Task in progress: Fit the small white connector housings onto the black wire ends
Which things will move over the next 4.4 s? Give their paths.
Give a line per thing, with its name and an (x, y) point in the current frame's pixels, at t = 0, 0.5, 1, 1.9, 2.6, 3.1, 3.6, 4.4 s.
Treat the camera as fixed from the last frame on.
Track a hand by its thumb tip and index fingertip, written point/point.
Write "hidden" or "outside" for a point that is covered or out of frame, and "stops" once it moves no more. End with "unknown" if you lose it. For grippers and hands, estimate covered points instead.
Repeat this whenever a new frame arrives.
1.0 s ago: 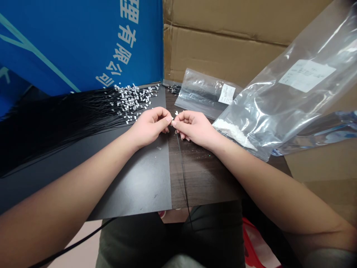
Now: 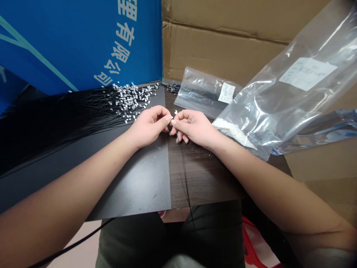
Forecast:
thin black wire: (186, 182) (201, 178) (201, 178) (203, 182) (206, 180) (206, 180) (207, 179) (211, 175)

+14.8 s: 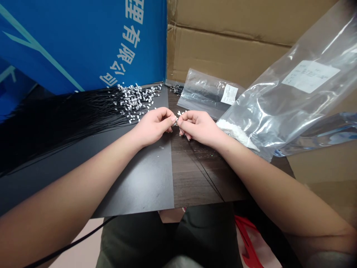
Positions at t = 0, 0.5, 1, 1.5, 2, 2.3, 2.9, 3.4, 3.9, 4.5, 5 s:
thin black wire: (209, 177) (208, 177) (208, 177) (204, 178) (205, 178) (205, 178) (204, 178) (202, 179) (195, 181) (180, 180) (178, 181)
right hand: (179, 127)/(179, 128) (178, 127)/(180, 127) (179, 127)/(180, 126) (179, 127)/(179, 127) (178, 125)/(181, 126) (178, 126)/(181, 126) (183, 116)/(184, 116) (178, 118)/(175, 118) (178, 120)/(176, 121) (181, 114)/(181, 116) (179, 113)/(181, 119)

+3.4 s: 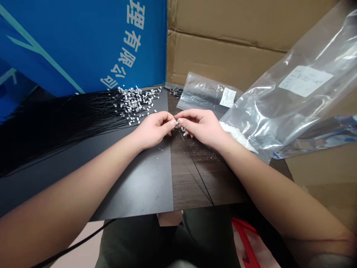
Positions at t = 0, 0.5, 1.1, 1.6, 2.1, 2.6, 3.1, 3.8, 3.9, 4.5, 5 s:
thin black wire: (201, 181) (195, 183) (179, 182) (177, 184) (178, 184) (179, 184) (178, 184) (172, 183) stops
right hand: (177, 121)/(175, 120) (177, 122)/(175, 123) (181, 116)/(181, 118) (179, 116)/(180, 121) (181, 124)/(182, 124) (180, 124)/(182, 125) stops

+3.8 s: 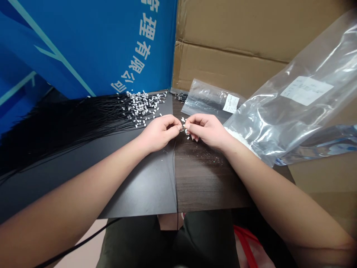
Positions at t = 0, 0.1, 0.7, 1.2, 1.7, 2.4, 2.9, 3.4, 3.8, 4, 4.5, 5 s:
small white connector housing: (184, 126) (184, 126) (184, 125) (184, 126) (184, 125) (184, 126) (183, 126) (185, 125) (185, 125) (184, 124) (183, 126) (178, 121)
left hand: (181, 128)/(180, 132) (181, 128)/(180, 132) (181, 128)/(180, 130) (181, 127)/(179, 130) (181, 128)/(180, 131) (181, 127)/(179, 130) (181, 127)/(180, 131) (182, 128)/(181, 132) (182, 129)/(180, 133) (182, 129)/(180, 133) (183, 127)/(180, 131) (181, 120)/(176, 124)

